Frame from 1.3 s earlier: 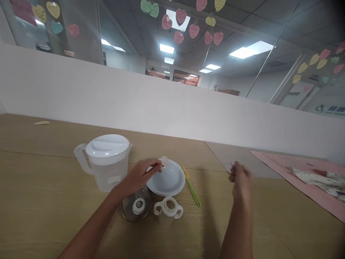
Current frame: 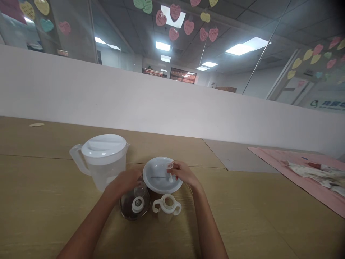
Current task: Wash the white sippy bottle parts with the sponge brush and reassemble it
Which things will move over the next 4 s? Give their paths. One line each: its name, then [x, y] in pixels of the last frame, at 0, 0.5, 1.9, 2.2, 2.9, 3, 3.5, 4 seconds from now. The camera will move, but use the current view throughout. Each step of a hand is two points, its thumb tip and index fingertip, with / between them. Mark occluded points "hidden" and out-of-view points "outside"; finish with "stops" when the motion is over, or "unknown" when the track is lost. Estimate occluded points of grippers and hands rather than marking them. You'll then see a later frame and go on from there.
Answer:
white screw collar with nipple: [138, 204] [138, 204] [154, 176] [163, 178] [170, 173] [169, 173] [182, 165] [180, 178]
clear straw with white valve disc: [170, 168] hidden [164, 195] [165, 197] [165, 197] [165, 197] hidden hidden
left hand: [141, 181]/[138, 185] [144, 195]/[143, 198] [150, 174]/[157, 173] [158, 176]/[165, 174] [159, 176]/[167, 172] [159, 176]/[165, 173] [166, 197]/[164, 199] [169, 202]/[169, 205]
right hand: [169, 171]/[168, 171] [161, 186]/[159, 186] [169, 199]/[162, 185] [158, 188]/[155, 162] [163, 172]/[162, 168] [162, 174]/[161, 169] [175, 164]/[178, 167] [173, 183]/[173, 177]

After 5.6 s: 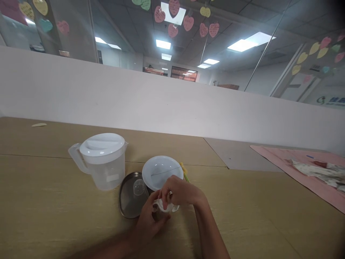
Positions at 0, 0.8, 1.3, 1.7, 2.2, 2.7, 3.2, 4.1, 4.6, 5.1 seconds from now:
clear sippy bottle with white handles: hidden [160, 209] [160, 208] [159, 211] [159, 210] [160, 208] [160, 207] [161, 201] stops
white screw collar with nipple: [165, 202] [164, 199] [163, 199] [162, 201] [162, 201] [163, 200] [163, 197] [161, 193] stops
clear dome bottle cap: [139, 187] [139, 187] [139, 187] [139, 187] [139, 187] [139, 187] [138, 187] [163, 186] [163, 190] [163, 190]
right hand: [171, 199]/[163, 209] [167, 192]/[162, 193] [163, 192]/[159, 183] [161, 186]/[159, 184] [168, 207]/[166, 193] [165, 208]/[165, 195] [163, 207]/[167, 192] [160, 206]/[172, 186] unknown

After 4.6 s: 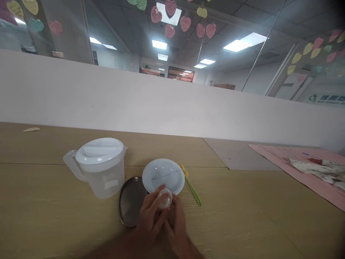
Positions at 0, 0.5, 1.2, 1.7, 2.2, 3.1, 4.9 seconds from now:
clear sippy bottle with white handles: [163, 207] [163, 207] [162, 211] [160, 209] [163, 214] [163, 212] hidden
white screw collar with nipple: [164, 199] [164, 199] [164, 203] [160, 201] [163, 207] [163, 204] [169, 187]
clear dome bottle cap: [165, 196] [164, 196] [164, 197] [160, 197] [163, 199] [164, 183] [154, 178]
left hand: [166, 210]/[169, 196] [163, 209]/[167, 197] [160, 203]/[154, 180] [165, 212]/[157, 188] [167, 213]/[159, 189] [168, 212]/[159, 185] unknown

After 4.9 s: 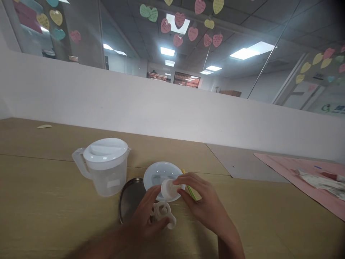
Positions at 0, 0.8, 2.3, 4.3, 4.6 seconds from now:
white screw collar with nipple: [170, 189] [188, 167] [166, 183] [158, 184] [158, 184]
right hand: [182, 190]/[172, 186] [200, 171]/[198, 169] [175, 181]/[170, 175] [198, 191]/[197, 183] [197, 191]/[194, 186]

